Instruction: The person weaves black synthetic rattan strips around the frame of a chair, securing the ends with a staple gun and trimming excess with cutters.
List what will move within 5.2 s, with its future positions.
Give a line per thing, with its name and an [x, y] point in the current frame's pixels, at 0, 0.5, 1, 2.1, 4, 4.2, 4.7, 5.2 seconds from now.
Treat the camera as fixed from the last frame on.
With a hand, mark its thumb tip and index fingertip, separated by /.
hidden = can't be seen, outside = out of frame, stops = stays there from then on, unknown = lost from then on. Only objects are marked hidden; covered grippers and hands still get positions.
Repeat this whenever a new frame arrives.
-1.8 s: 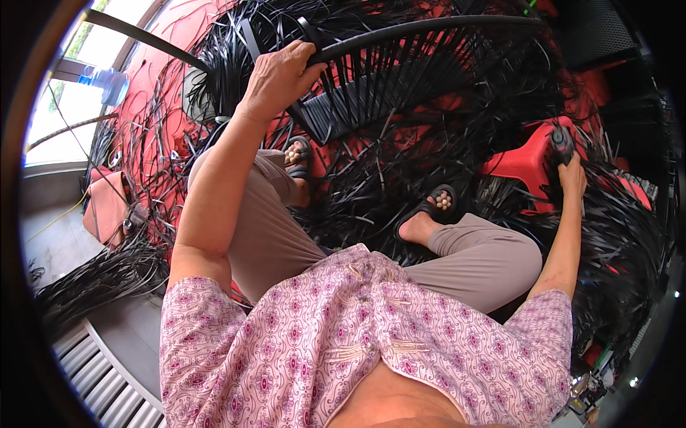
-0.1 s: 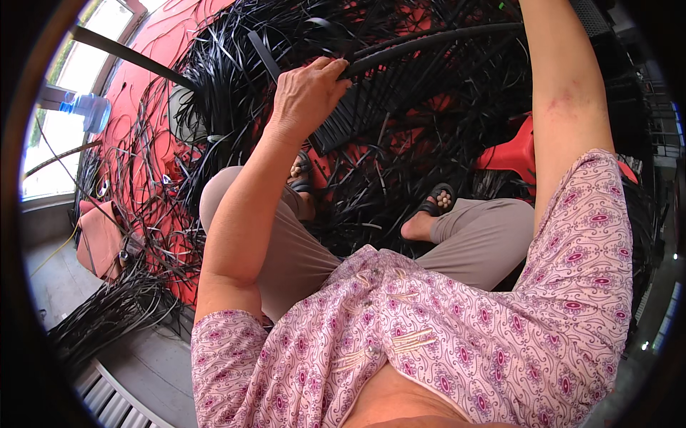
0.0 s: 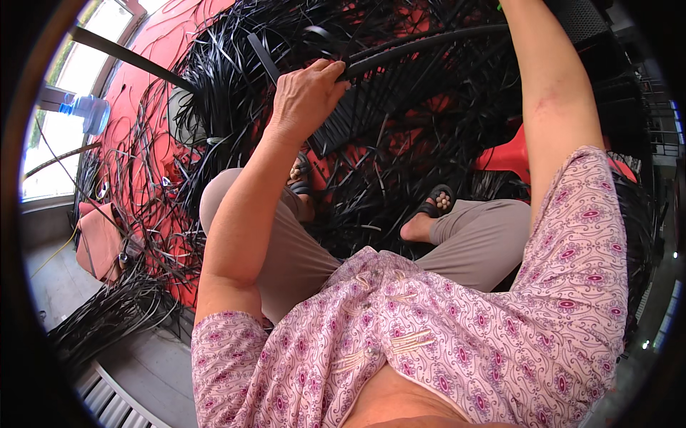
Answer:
black woven chair frame: [413, 86] [391, 89] [424, 79] [361, 53] [339, 82] [341, 82] [341, 82] [335, 40]
black rattan strip: [327, 37] [323, 51] [349, 41] [376, 133] [336, 119] [335, 120] [334, 122] [336, 81]
left hand: [349, 84]/[341, 65] [334, 82]/[325, 65] [329, 75]/[320, 61] [283, 25]/[282, 10] [321, 127]/[317, 117] [321, 126]/[318, 116] [324, 129]/[318, 116] [329, 84]/[320, 75]
right hand: outside [304, 45]/[319, 58] [340, 55]/[332, 68] [376, 183]/[367, 201] [337, 117]/[336, 121] [337, 118]/[335, 122] [335, 119]/[334, 124] [340, 76]/[338, 81]

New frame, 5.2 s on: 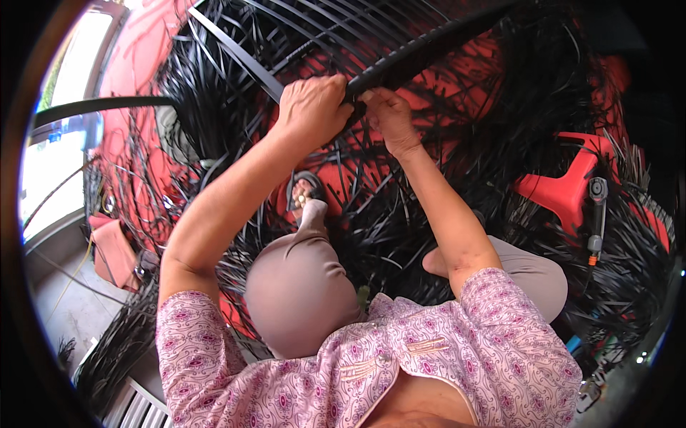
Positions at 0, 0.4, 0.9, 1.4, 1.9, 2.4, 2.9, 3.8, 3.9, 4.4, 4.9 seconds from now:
black woven chair frame: [359, 37] [502, 76] [374, 83] [247, 46] [238, 55] [231, 66] [209, 93] [204, 116] [202, 118] [206, 112] [195, 98]
black rattan strip: [361, 98] [515, 58] [348, 48] [225, 100] [218, 101] [235, 101] [254, 114] [263, 106] [260, 108] [263, 110] [251, 120]
left hand: [350, 109]/[336, 94] [511, 50]/[465, 19] [255, 58]/[251, 65] [139, 63]/[154, 62] [128, 65]/[141, 72] [125, 65]/[135, 76] [113, 74]/[120, 70] [108, 86]/[113, 74] [102, 101]/[106, 88] [278, 150]/[283, 135] [274, 103]/[270, 104]
right hand: [367, 92]/[363, 98] [537, 51]/[518, 57] [412, 59]/[394, 76] [271, 117]/[271, 122] [252, 118]/[248, 123] [264, 116]/[259, 122] [275, 123]/[278, 120] [279, 119]/[278, 117] [277, 121]/[277, 120] [281, 118]/[280, 121] [278, 106]/[282, 104]

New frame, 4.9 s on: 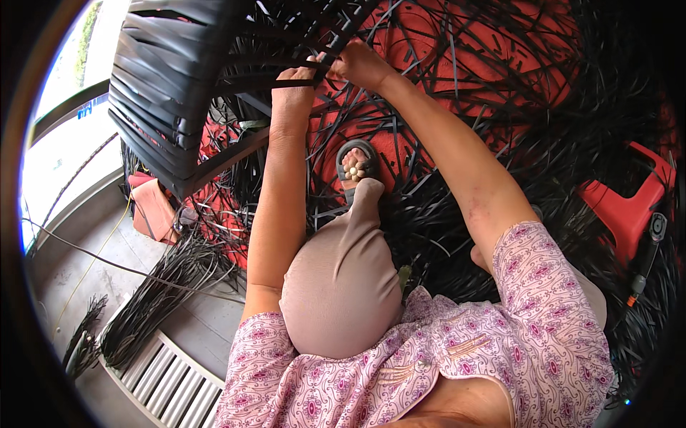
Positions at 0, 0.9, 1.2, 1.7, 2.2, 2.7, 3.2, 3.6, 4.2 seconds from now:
black woven chair frame: [220, 64] outside [240, 58] [224, 79] [221, 83] [221, 94] [220, 108] [222, 106] [222, 91]
black rattan strip: [289, 83] [319, 80] [297, 80] [289, 85] [290, 85] [298, 81] [338, 101] [367, 118] [312, 85]
left hand: [318, 64]/[313, 65] [318, 71]/[319, 79] [311, 67]/[312, 63] [305, 64]/[303, 63] [303, 66]/[300, 67] [316, 84]/[316, 83] [339, 113]/[341, 101] [346, 115]/[351, 105] [330, 90]/[322, 75]
right hand: [322, 68]/[327, 65] [342, 70]/[334, 68] [340, 73]/[326, 69] [328, 82]/[319, 76] [325, 83]/[319, 76] [324, 83]/[321, 86] [328, 87]/[327, 93] [328, 90]/[326, 90] [334, 85]/[332, 79]

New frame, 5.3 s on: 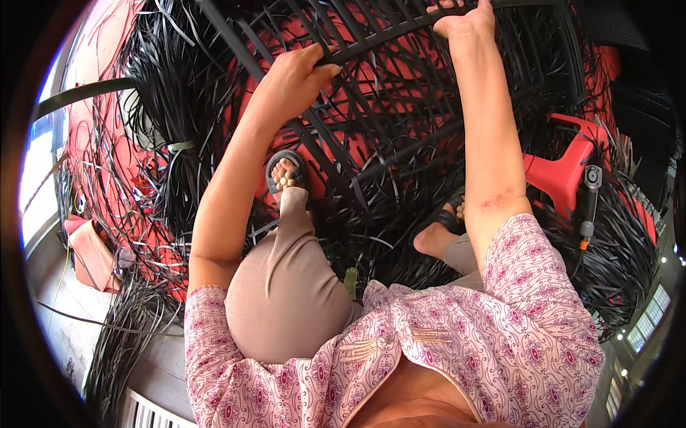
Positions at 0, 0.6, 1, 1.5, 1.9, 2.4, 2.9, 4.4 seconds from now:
black woven chair frame: [413, 80] [420, 95] [416, 104] stops
black rattan strip: [325, 56] [342, 92] [329, 89] [337, 77] [313, 69] [340, 96] [323, 87] [330, 77]
left hand: [335, 69]/[320, 71] [345, 90]/[337, 94] [323, 72]/[326, 65] [336, 84]/[339, 88] [326, 76]/[318, 73] [341, 105]/[344, 100] [314, 81]/[319, 73] [326, 84]/[325, 83]
right hand: outside/[463, 1] [347, 102]/[344, 107] [340, 103]/[338, 106] [337, 80]/[332, 81] [346, 81]/[342, 83] [341, 90]/[335, 103] [330, 106]/[324, 108] [333, 83]/[329, 75]

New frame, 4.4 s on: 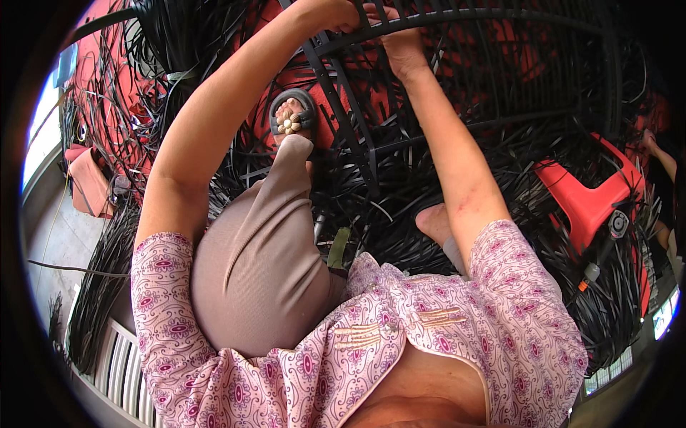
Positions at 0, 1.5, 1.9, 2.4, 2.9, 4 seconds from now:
black rattan strip: [362, 16] [346, 30] [344, 24] [340, 25] [348, 35] [336, 40]
left hand: [356, 23]/[355, 21] [350, 61]/[360, 49] [342, 73]/[358, 59] [328, 32]/[332, 20] [347, 44]/[341, 38] [344, 43]/[334, 28]
right hand: [365, 24]/[361, 14] [352, 31]/[344, 41] [349, 32]/[349, 42] [349, 40]/[345, 39] [353, 47]/[343, 38] [596, 241]/[609, 238]

